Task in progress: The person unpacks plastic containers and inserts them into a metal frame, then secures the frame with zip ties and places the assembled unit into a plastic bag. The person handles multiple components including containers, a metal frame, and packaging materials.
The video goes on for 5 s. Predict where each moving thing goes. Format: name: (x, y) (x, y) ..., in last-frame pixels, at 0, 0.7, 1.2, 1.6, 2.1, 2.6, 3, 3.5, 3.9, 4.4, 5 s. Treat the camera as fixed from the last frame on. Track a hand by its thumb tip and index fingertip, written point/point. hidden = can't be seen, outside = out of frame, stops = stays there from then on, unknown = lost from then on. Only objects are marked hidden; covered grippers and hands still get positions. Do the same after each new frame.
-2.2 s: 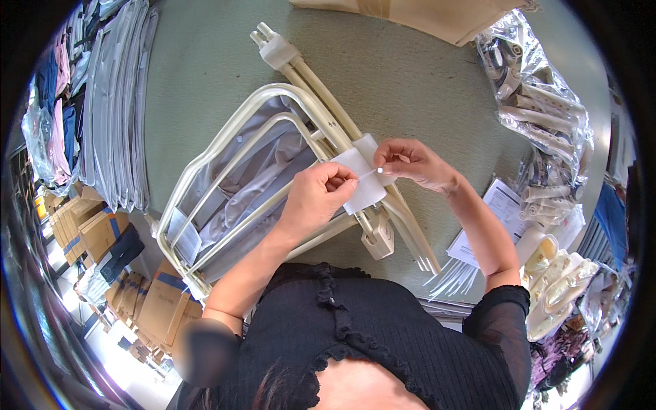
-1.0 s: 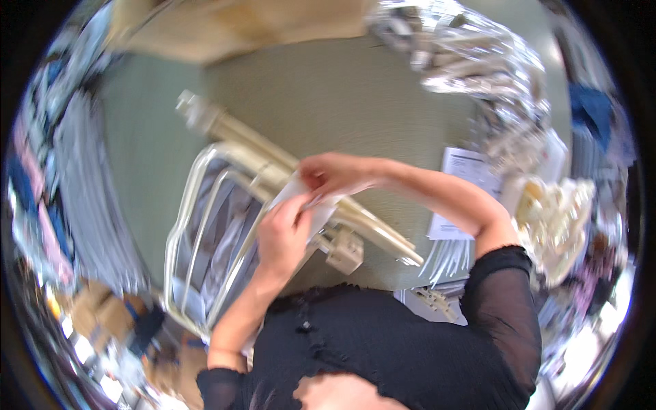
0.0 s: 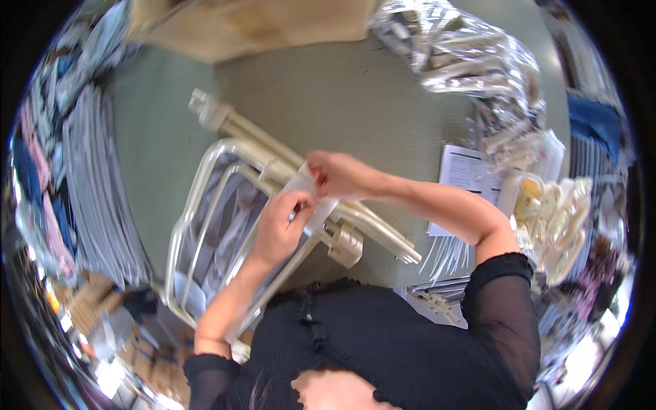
folded cream metal frame with gray fabric: (238, 220) (238, 220) (238, 220) (238, 220) (238, 220) (238, 220) (229, 263) (222, 275) (209, 340) (178, 365) (178, 365)
white zip tie: (313, 199) (307, 200) (301, 209) (310, 189) (294, 200) (289, 199) (188, 197) (188, 197) (188, 197) hidden hidden
gray folded fabric pad with giraffe print: (90, 190) (90, 190) (90, 190) (90, 190) (90, 190) (90, 190) (90, 190) (90, 190) (90, 190) (90, 190) (128, 255)
left hand: (311, 209)/(308, 203) (306, 212)/(308, 220) (297, 215)/(302, 223) (312, 190)/(296, 196) (289, 201)/(281, 217) (281, 193)/(269, 210) (204, 342)/(208, 345) (238, 324)/(237, 322) (265, 343)/(251, 321) (224, 331)/(224, 326) (149, 323)/(156, 312)
right hand: (315, 195)/(317, 175) (312, 193)/(316, 178) (303, 206)/(308, 185) (303, 189)/(306, 184) (296, 205)/(303, 188) (295, 195)/(304, 170) (382, 222)/(386, 186) (353, 127)/(342, 95) (238, 298)/(239, 292) (126, 271)/(138, 263) (154, 334)/(155, 326)

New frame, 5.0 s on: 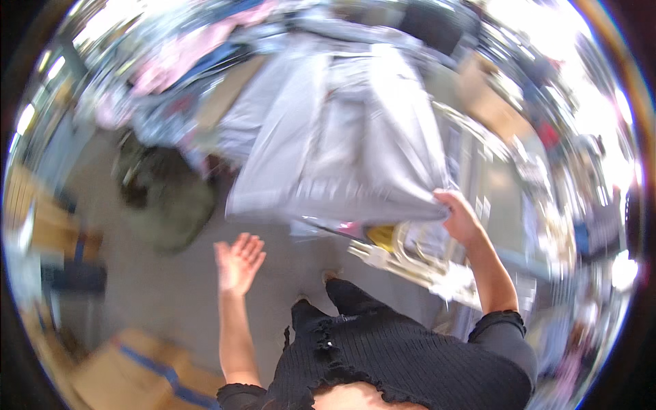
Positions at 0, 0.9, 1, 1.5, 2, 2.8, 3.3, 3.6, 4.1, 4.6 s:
gray folded fabric pad with giraffe print: (343, 138) (440, 204) (443, 206) (445, 218) stops
large clear plastic bag: hidden hidden hidden hidden (333, 204) (328, 206) (351, 304) (345, 366) (253, 363) (498, 110)
left hand: (217, 241)/(248, 236) (368, 210)/(349, 206) (370, 214)/(353, 209) (362, 273)/(351, 261) (362, 371)/(357, 371) (339, 327)/(328, 324) (331, 313)/(332, 305) outside/(302, 399) (114, 377)/(108, 372) (332, 38)/(307, 35)
right hand: (438, 188)/(431, 188) (469, 292)/(473, 292) (469, 297)/(475, 295) (474, 259)/(488, 240) (346, 286)/(351, 285) (366, 222)/(367, 225) (376, 331)/(385, 324) (402, 304)/(403, 297) (385, 369)/(381, 362) (596, 154)/(607, 144)

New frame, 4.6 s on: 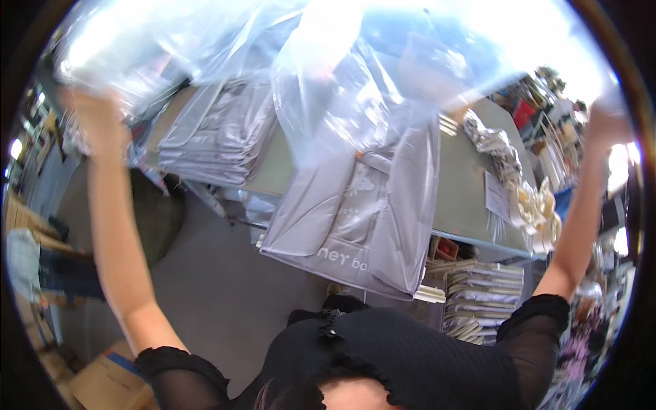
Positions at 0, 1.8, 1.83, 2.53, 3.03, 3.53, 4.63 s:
large clear plastic bag: (338, 61) (444, 98) (447, 95) (371, 69) (373, 76) (371, 69) (390, 77)
left hand: (167, 74)/(162, 75) (316, 68)/(320, 61) (313, 70)/(316, 65) (333, 64)/(326, 58) (321, 66)/(317, 62) (310, 83)/(309, 79) (254, 136)/(251, 128)
right hand: (523, 66)/(536, 48) (489, 152)/(494, 152) (486, 154)/(491, 154) (354, 149)/(354, 145) (443, 188)/(444, 188) (503, 207)/(502, 211) (462, 157)/(471, 138)

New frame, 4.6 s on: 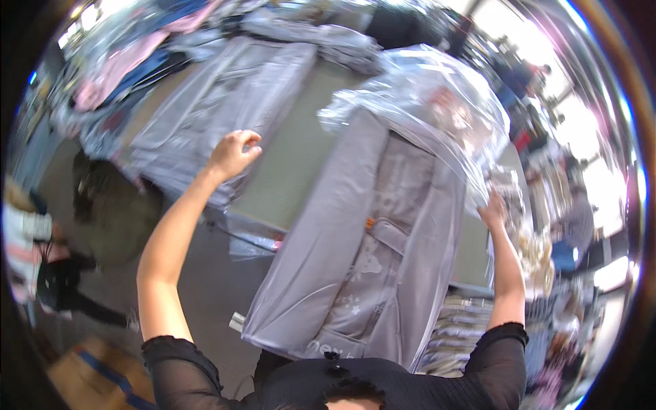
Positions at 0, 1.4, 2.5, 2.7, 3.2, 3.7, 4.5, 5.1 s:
folded cream metal frame with gray fabric: (238, 322) (238, 322) hidden hidden (374, 353) (344, 322) (268, 275) (339, 301)
gray folded fabric pad with giraffe print: (374, 236) (374, 236) (374, 236) (374, 236) (371, 234) (392, 231) (384, 226) (392, 230)
large clear plastic bag: (430, 108) (409, 194) (374, 234) (365, 240) (365, 228) (408, 251) (371, 235) (366, 236)
left hand: (260, 148)/(258, 137) (263, 223)/(263, 223) (239, 277)/(240, 275) (251, 299)/(250, 298) (325, 315)/(329, 298) (334, 303)/(327, 283) (211, 276)/(209, 275) (223, 378)/(224, 379)
right hand: (481, 209)/(495, 190) (443, 320)/(436, 318) (451, 328)/(452, 327) (466, 331)/(478, 327) (470, 292)/(471, 287) (431, 366)/(429, 366) (388, 333)/(381, 327) (357, 353)/(350, 350)

